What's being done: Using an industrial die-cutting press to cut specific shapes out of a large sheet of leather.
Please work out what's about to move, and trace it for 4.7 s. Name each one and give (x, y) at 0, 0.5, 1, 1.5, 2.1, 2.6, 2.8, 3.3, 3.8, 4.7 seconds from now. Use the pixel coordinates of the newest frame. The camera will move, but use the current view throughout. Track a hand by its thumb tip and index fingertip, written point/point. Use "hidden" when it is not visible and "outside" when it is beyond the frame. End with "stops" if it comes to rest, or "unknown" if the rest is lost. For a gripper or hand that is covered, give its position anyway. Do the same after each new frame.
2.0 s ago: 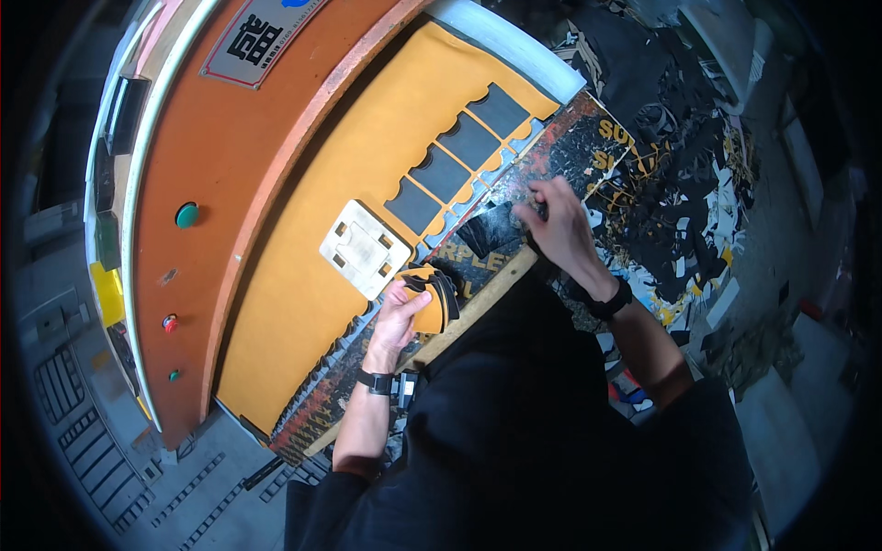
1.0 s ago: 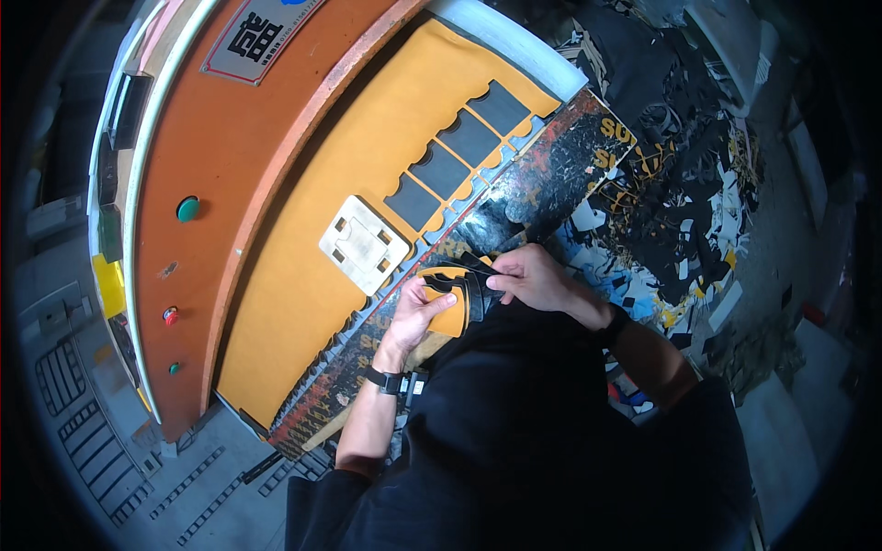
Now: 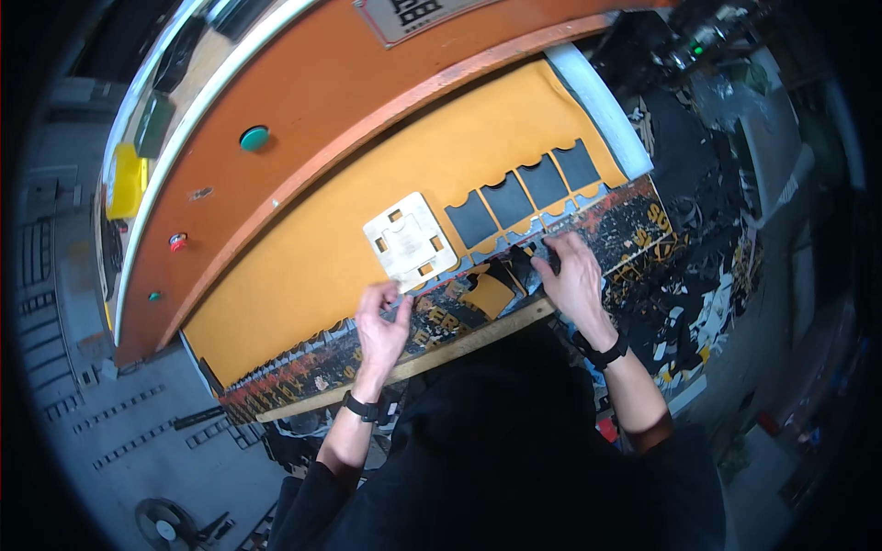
square wooden cutting die: (409, 242) (410, 242) (434, 235) (432, 237) (436, 237) (437, 237) (437, 236) (433, 238) (434, 237) hidden
black sliding press table with wooden handle: (430, 320) (430, 320) (430, 320) (430, 320) (430, 320) (430, 320) (430, 320) (430, 320) (430, 320) (344, 311)
left hand: (408, 303)/(394, 286) (426, 287)/(365, 240) (453, 279)/(391, 228) unknown
right hand: (538, 263)/(549, 243) (454, 275)/(436, 208) (478, 270)/(465, 202) (475, 270)/(461, 204) (480, 271)/(466, 207) (485, 268)/(469, 203) (482, 269)/(468, 205) (474, 270)/(460, 208) (479, 270)/(467, 200) (398, 327)/(407, 294)

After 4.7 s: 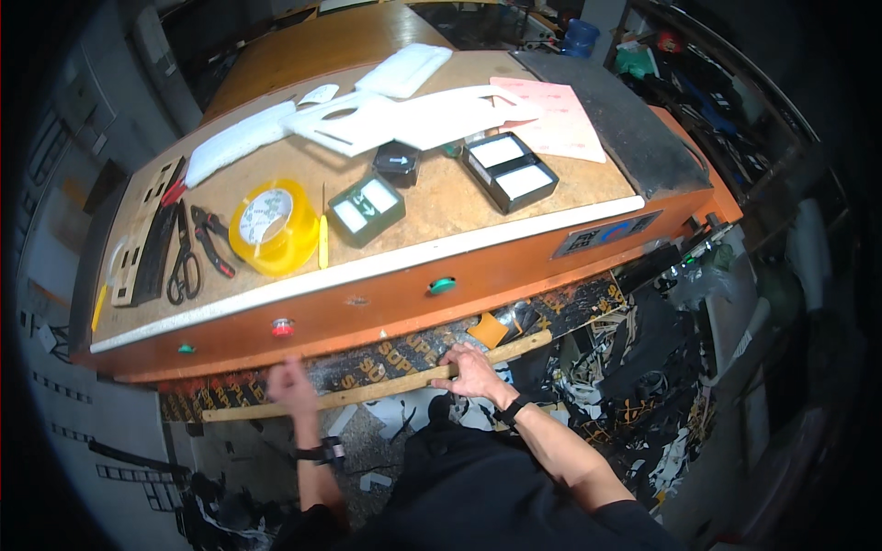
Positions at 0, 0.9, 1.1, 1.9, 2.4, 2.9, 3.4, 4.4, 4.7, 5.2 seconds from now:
square wooden cutting die: hidden hidden hidden (479, 318) (487, 350) (470, 387) (452, 396) (449, 400) (450, 397) (460, 397)
cut yellow leather piece: hidden hidden hidden hidden hidden hidden (508, 381) (528, 404) (536, 440) (536, 440)
large yellow leather sheet: hidden hidden hidden (399, 345) (438, 364) stops
black sliding press table with wooden handle: (393, 361) (389, 355) (379, 357) (416, 388) (455, 458) stops
left hand: (289, 358)/(296, 376) (431, 378)/(421, 365) (425, 378)/(416, 360) (448, 404)/(435, 389) (455, 378)/(444, 345) (446, 399)/(431, 370) (442, 410)/(417, 378) (439, 414)/(413, 382) (449, 430)/(408, 384) (454, 435)/(420, 386)
right hand: (433, 384)/(444, 365) (455, 371)/(458, 349) (444, 378)/(458, 342) (475, 386)/(477, 375) (513, 351)/(521, 349) (501, 390)/(506, 392) (495, 388)/(520, 376) (527, 404)/(533, 402) (528, 415)/(537, 388) (484, 427)/(486, 385)

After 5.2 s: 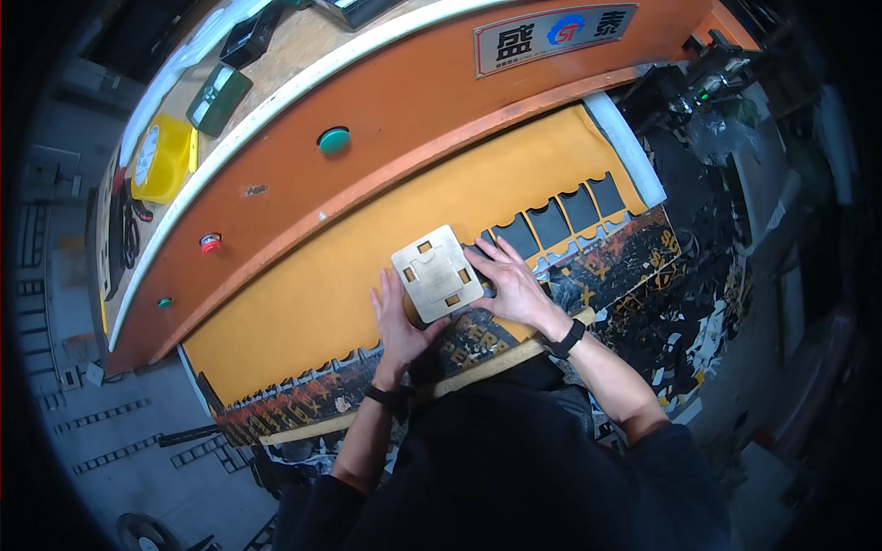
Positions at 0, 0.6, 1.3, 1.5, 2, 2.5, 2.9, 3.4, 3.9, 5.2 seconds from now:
square wooden cutting die: (437, 274) (450, 273) (448, 274) (449, 276) (448, 273) (448, 279) hidden hidden hidden (452, 297)
large yellow leather sheet: (386, 241) (386, 241) (386, 241) (386, 241) (386, 241) (361, 338) hidden hidden hidden (394, 412)
black sliding press table with wooden handle: (444, 351) (444, 351) (444, 351) (444, 351) (444, 351) (432, 362) (400, 375) (340, 467) (395, 434) (477, 521)
left hand: (444, 320)/(393, 269) (453, 324)/(405, 270) (450, 328)/(406, 271) (446, 328)/(404, 272) (448, 325)/(402, 271) (432, 342)/(389, 303) (358, 406)/(357, 409) (188, 473)/(203, 468) (321, 397)/(326, 409) (397, 371)/(385, 359)
right hand: (473, 307)/(467, 255) (490, 308)/(481, 251) (485, 309)/(477, 255) (487, 311)/(476, 258) (486, 308)/(477, 254) (489, 371)/(486, 347) (473, 396)/(480, 362) (412, 423)/(422, 420) (457, 378)/(445, 350) (502, 309)/(510, 291)

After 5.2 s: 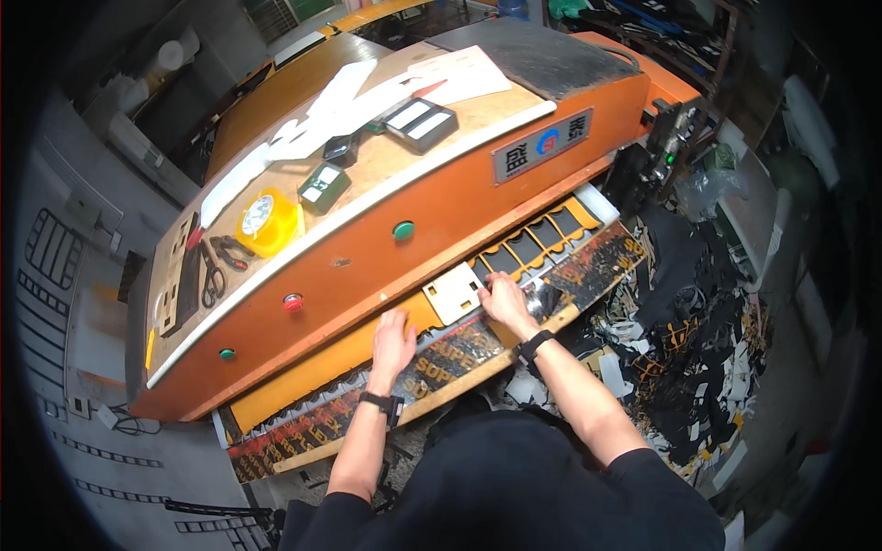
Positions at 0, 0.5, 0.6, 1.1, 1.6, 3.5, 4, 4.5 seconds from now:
square wooden cutting die: (455, 293) (482, 319) (491, 310) (439, 361) (439, 357) (445, 350) (445, 345) (447, 343)
left hand: (411, 326)/(405, 317) (447, 358)/(431, 333) (448, 362)/(431, 339) (431, 369)/(405, 345) (427, 364)/(403, 341) (453, 390)/(409, 345) (451, 386)/(409, 344) (454, 382)/(411, 339)
right hand: (482, 289)/(489, 282) (507, 322)/(513, 321) (513, 320)/(512, 318) (464, 359)/(475, 356) (475, 350)/(494, 329) (475, 377)/(468, 334) stops

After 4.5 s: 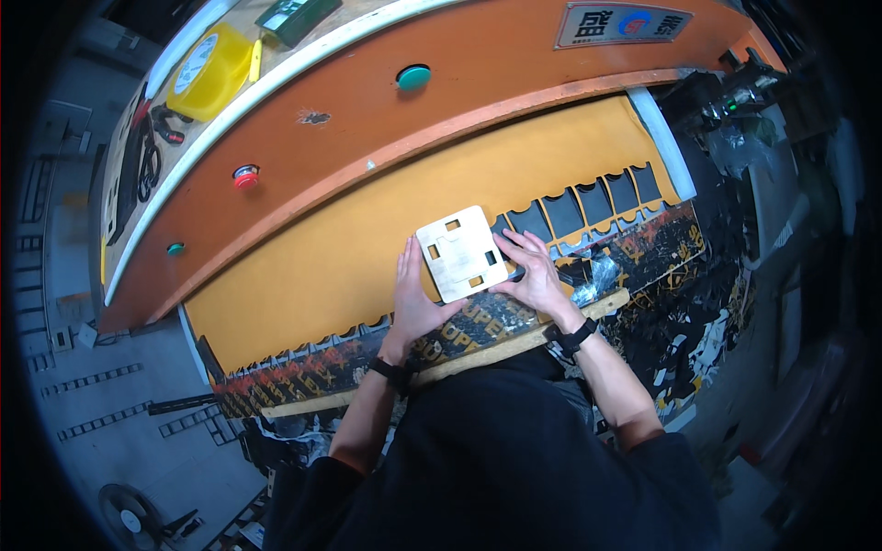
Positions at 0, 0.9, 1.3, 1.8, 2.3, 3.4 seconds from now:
square wooden cutting die: (462, 253) (457, 256) (457, 254) (458, 257) (457, 280) hidden
large yellow leather sheet: (400, 220) (400, 220) (400, 220) (400, 220) (389, 287) hidden
black sliding press table with wooden handle: (458, 331) (458, 331) (458, 331) (458, 331) (429, 337) (394, 310)
left hand: (460, 299)/(413, 238) (457, 305)/(412, 242) (449, 303)/(404, 243) (459, 300)/(408, 240) (413, 349)/(375, 317) (200, 404)/(213, 397)
right hand: (491, 293)/(493, 237) (486, 297)/(487, 241) (484, 295)/(486, 242) (494, 297)/(503, 233) (481, 371)/(490, 340) (455, 337)/(469, 318)

